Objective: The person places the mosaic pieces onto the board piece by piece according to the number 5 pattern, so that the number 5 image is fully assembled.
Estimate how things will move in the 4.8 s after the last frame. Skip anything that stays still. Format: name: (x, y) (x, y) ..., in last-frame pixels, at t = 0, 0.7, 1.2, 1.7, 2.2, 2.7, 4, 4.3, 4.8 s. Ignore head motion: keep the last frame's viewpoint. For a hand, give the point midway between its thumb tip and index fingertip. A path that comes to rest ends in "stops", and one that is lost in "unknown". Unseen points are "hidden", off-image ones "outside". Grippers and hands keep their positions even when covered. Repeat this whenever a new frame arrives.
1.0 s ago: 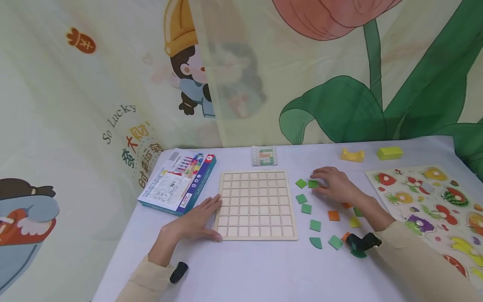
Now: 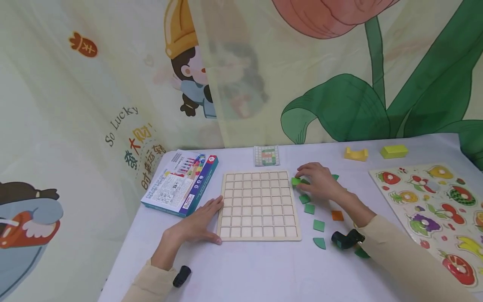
light green square tile: (296, 181) (274, 182) stops
light green square tile: (305, 182) (305, 182) (305, 182) (305, 182) (303, 184) (282, 180) (265, 182) stops
right hand: (296, 183) (274, 183) (280, 178) (305, 180) (304, 185) (284, 180) (290, 178) (329, 179) (340, 192)

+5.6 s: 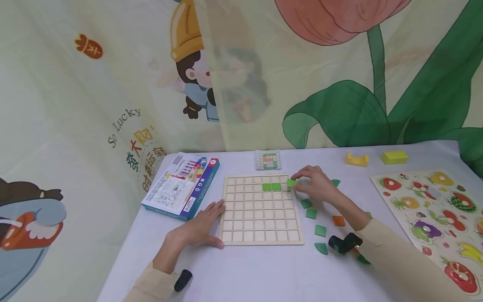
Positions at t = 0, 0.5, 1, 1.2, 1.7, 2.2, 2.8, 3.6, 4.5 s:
light green square tile: (291, 183) (257, 187) stops
dark green quarter-circle tile: (336, 182) (336, 182) (336, 182) (336, 182) (336, 182) (335, 182) (330, 180) (254, 185) (249, 188)
right hand: (292, 185) (256, 188) (257, 188) (257, 188) (290, 183) (338, 182) (332, 181) (256, 184) (248, 188)

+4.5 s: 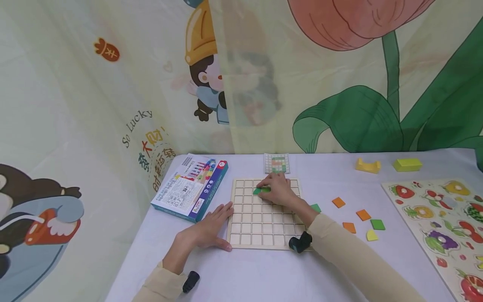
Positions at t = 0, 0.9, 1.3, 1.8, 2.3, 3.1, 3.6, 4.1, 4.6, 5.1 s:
orange square tile: (339, 202) (339, 202) (339, 203) (336, 200) (277, 193) (257, 199) stops
right hand: (256, 192) (312, 191) (337, 203) (334, 201) (277, 196) (256, 201) (256, 200) (299, 192) (356, 207) (360, 217)

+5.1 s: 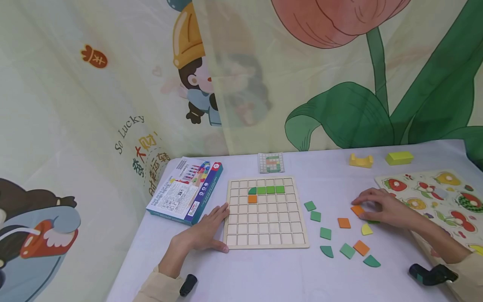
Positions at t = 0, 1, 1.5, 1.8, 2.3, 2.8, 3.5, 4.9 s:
orange square tile: (358, 210) (289, 196) (254, 206) stops
orange square tile: (344, 223) (344, 223) (344, 223) (344, 223) (344, 223) (344, 223) (344, 223) (308, 204)
right hand: (354, 212) (287, 199) (252, 208) (250, 209) (250, 210) (249, 210) (307, 206) (310, 207)

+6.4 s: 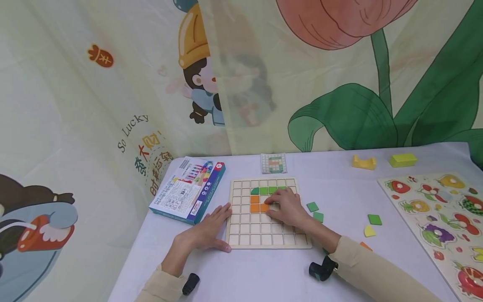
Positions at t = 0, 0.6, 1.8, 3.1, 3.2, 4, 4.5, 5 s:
orange square tile: (366, 246) hidden (364, 250) (291, 209) (282, 207) (275, 208) stops
right hand: (265, 209) (280, 202) (359, 249) (290, 212) (282, 210) (274, 209) (313, 210) (366, 234)

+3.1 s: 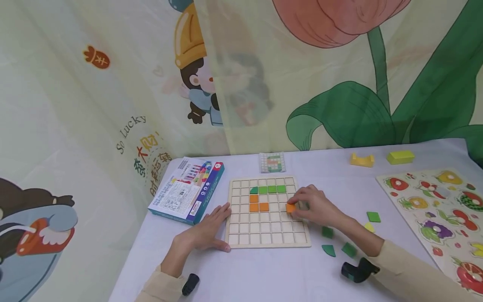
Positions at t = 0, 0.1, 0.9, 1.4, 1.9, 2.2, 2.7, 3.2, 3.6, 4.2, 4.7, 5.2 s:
orange square tile: (291, 208) (281, 206) (274, 207) stops
yellow quarter-circle tile: (369, 227) (369, 227) (369, 227) (369, 227) (369, 227) (369, 229) (358, 217) (318, 198) (300, 199) (284, 206) stops
right hand: (289, 211) (281, 209) (274, 208) (312, 209) (365, 232) (365, 233) (353, 221) (314, 200) (296, 201) (280, 208) stops

